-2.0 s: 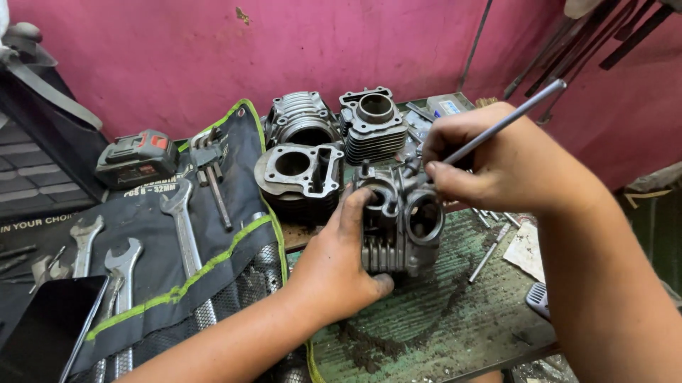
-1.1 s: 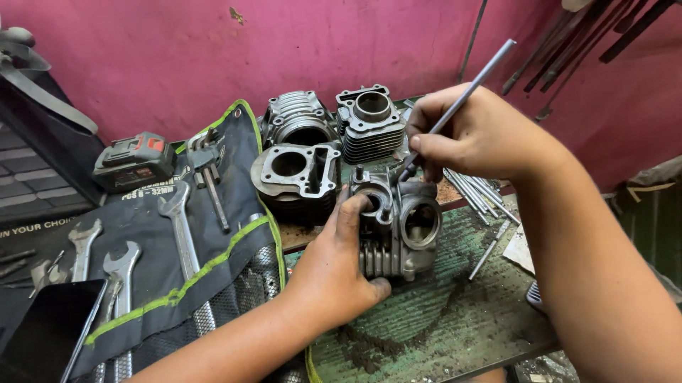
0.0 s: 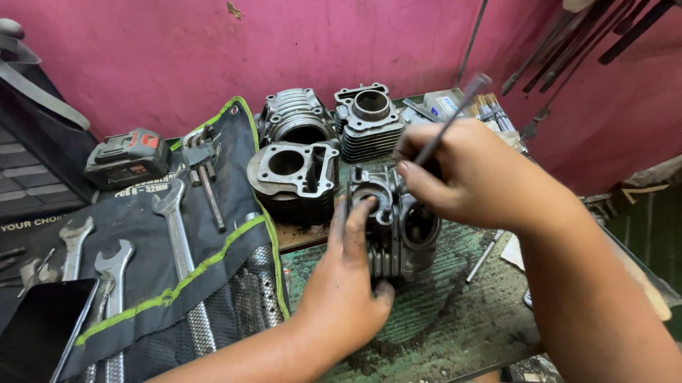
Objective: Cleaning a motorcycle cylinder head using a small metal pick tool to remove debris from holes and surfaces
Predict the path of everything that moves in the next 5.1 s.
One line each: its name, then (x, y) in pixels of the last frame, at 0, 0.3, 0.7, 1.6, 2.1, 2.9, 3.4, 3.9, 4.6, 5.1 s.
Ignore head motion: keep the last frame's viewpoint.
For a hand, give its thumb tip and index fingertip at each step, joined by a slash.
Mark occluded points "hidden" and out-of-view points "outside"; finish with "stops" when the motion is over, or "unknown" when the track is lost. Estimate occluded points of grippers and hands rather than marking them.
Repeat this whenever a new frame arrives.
grey metal motorcycle cylinder head: (392, 223) (409, 241) (410, 243) (408, 242) (400, 234) (402, 232) (401, 232) (400, 229) (400, 233) (389, 224)
thin silver-handled brush: (439, 138) (470, 187) (509, 202) (511, 191) (515, 225) (497, 167) (521, 156) (509, 191) (517, 177) (500, 199)
left hand: (384, 289)/(372, 202) (391, 322)/(397, 252) (382, 317)/(399, 253) (381, 316)/(393, 253) (384, 304)/(383, 233) (387, 299)/(380, 229) (387, 299)/(380, 227) (381, 294)/(375, 218) (378, 293)/(375, 216) (372, 285)/(364, 203)
right hand: (402, 171)/(407, 176) (427, 218)/(446, 233) (450, 232)/(458, 240) (450, 220)/(449, 235) (444, 226)/(434, 221) (447, 190)/(446, 214) (461, 170)/(459, 200) (443, 195)/(441, 198) (446, 175)/(446, 184) (432, 198)/(429, 194)

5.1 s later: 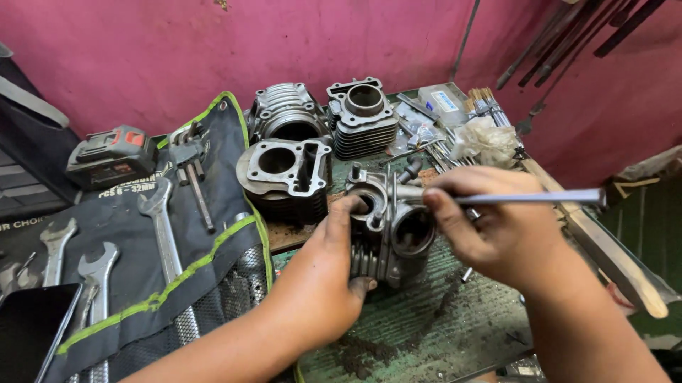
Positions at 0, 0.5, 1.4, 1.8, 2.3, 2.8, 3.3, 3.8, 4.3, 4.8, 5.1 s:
grey metal motorcycle cylinder head: (386, 223) (384, 218) (371, 204) (372, 208) (373, 209) (369, 205) (375, 211) (373, 210) (379, 213) (385, 221) (384, 219)
thin silver-handled brush: (501, 198) (505, 258) (490, 235) (498, 246) (500, 250) (506, 242) (524, 239) (504, 251) (529, 241) (477, 243) (499, 262)
left hand: (368, 286)/(359, 202) (373, 278)/(361, 185) (366, 253)/(332, 155) (370, 260)/(344, 171) (372, 271)/(347, 183) (368, 259)/(340, 173) (372, 266)/(339, 176) (370, 265)/(337, 172) (374, 271)/(341, 175) (394, 281)/(358, 187) (401, 276)/(358, 185)
right hand: (430, 197)/(426, 193) (427, 256)/(430, 256) (422, 243)/(407, 236) (430, 243)/(422, 242) (429, 254)/(410, 241) (438, 246)/(411, 237) (452, 245)/(433, 240) (434, 251)/(412, 241) (453, 243)/(441, 239) (407, 249)/(409, 244) (416, 249)/(411, 240)

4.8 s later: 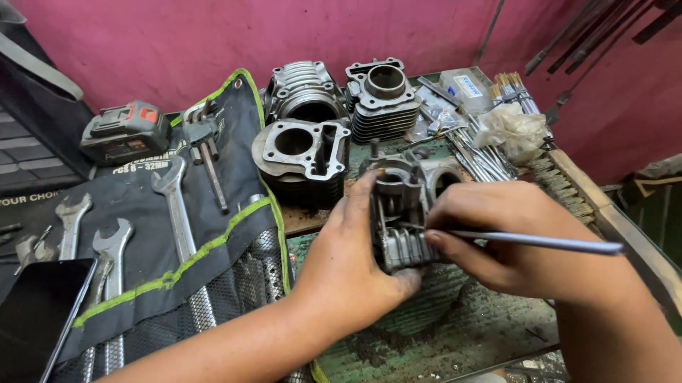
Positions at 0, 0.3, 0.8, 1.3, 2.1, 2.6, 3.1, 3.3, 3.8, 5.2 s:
grey metal motorcycle cylinder head: (407, 210) (405, 208) (410, 212) (413, 215) (418, 216) (421, 217) (417, 215) (416, 218) (416, 218) (420, 224)
thin silver-handled brush: (509, 237) (537, 258) (522, 234) (527, 247) (554, 259) (521, 237) (535, 251) (535, 232) (550, 240) (563, 183)
left hand: (413, 273)/(379, 173) (422, 268)/(380, 171) (451, 298)/(381, 167) (453, 300)/(387, 176) (454, 302)/(395, 182) (458, 308)/(406, 183) (456, 304)/(398, 179) (459, 305)/(399, 181) (456, 302)/(397, 180) (394, 236)/(361, 170)
right hand: (432, 240)/(433, 235) (444, 240)/(439, 231) (445, 235)/(442, 227) (453, 249)/(441, 230) (463, 260)/(461, 241) (446, 246)/(447, 230) (449, 241)/(449, 225) (451, 241)/(452, 234) (451, 238)/(451, 231) (494, 153)/(473, 163)

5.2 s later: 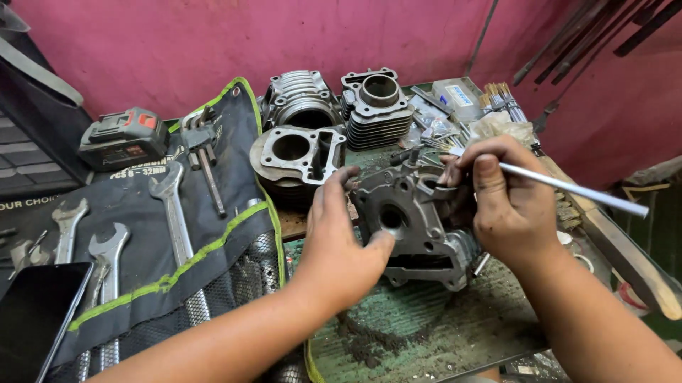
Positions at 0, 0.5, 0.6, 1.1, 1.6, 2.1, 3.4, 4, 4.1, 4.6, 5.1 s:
grey metal motorcycle cylinder head: (412, 223) (412, 227) (410, 224) (396, 221) (393, 223) (398, 220) (431, 245) (423, 230) (419, 231) (430, 235) (423, 233)
thin silver-handled brush: (543, 181) (560, 163) (551, 157) (575, 167) (543, 213) (565, 226) (572, 213) (538, 221) (529, 234) (546, 225) (540, 174)
left hand: (387, 236)/(355, 172) (390, 222)/(363, 188) (391, 217)/(363, 183) (378, 212)/(355, 164) (375, 214)/(347, 159) (382, 207)/(347, 145) (425, 287)/(407, 183) (413, 265)/(381, 179) (419, 266)/(381, 189) (427, 272)/(378, 185) (408, 264)/(374, 208)
right hand: (480, 154)/(461, 164) (507, 145)/(482, 163) (511, 142)/(486, 159) (537, 153)/(501, 158) (476, 215)/(460, 212) (494, 244)/(491, 252) (519, 195)/(495, 195) (475, 200)/(455, 196) (462, 223)/(443, 220) (484, 198)/(465, 193) (493, 159)/(471, 164)

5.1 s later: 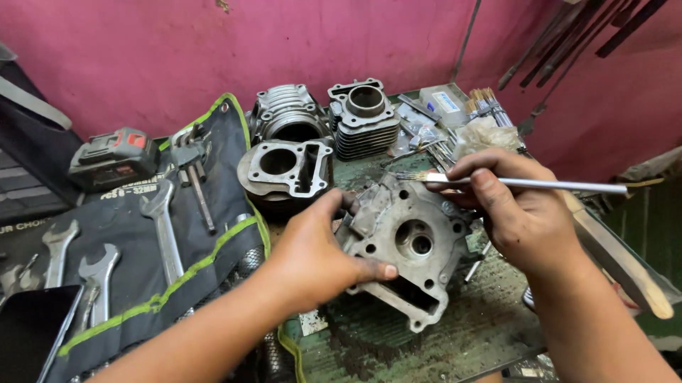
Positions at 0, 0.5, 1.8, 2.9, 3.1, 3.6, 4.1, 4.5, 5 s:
grey metal motorcycle cylinder head: (408, 245) (405, 235) (378, 246) (378, 251) (379, 252) (381, 253) (380, 253) (377, 250) (376, 247)
thin silver-handled brush: (519, 183) (495, 172) (484, 195) (507, 221) (488, 217) (511, 216) (482, 213) (505, 212) (539, 237)
left hand: (395, 276)/(360, 221) (387, 230)/(345, 191) (369, 221)/(349, 185) (365, 213)/(359, 184) (366, 214)/(362, 184) (372, 227)/(324, 175) (376, 249)/(327, 190) (372, 238)/(331, 167) (373, 235)/(336, 168)
right hand: (473, 170)/(452, 175) (458, 161)/(441, 174) (443, 186)/(425, 195) (455, 199)/(431, 200) (440, 203)/(421, 206) (464, 195)/(445, 201) (435, 194)/(429, 186) (456, 198)/(448, 197) (481, 218)/(460, 230)

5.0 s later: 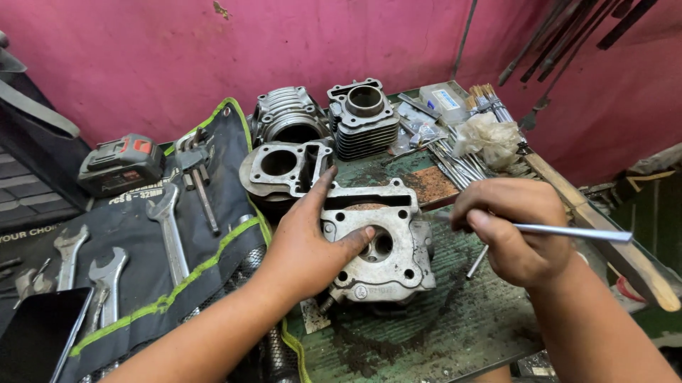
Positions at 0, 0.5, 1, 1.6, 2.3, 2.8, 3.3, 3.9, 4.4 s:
grey metal motorcycle cylinder head: (375, 244) (375, 243) (375, 246) (382, 238) (383, 233) stops
thin silver-handled brush: (533, 229) (542, 263) (548, 269) (547, 287) (487, 347) (521, 324) (482, 281) (478, 225) (503, 252)
left hand: (371, 232)/(334, 167) (371, 231)/(332, 167) (373, 232)/(330, 174) (387, 311)/(390, 213) (411, 281)/(382, 209) (399, 303)/(385, 211) (387, 310)/(362, 207) (385, 309)/(367, 207) (420, 309)/(370, 213)
right hand: (475, 212)/(455, 225) (470, 256)/(462, 264) (487, 276)/(480, 287) (501, 267)/(479, 269) (457, 335)/(443, 320) (478, 292)/(459, 289) (419, 288)/(407, 270) (422, 234)/(422, 243) (444, 265)/(453, 271)

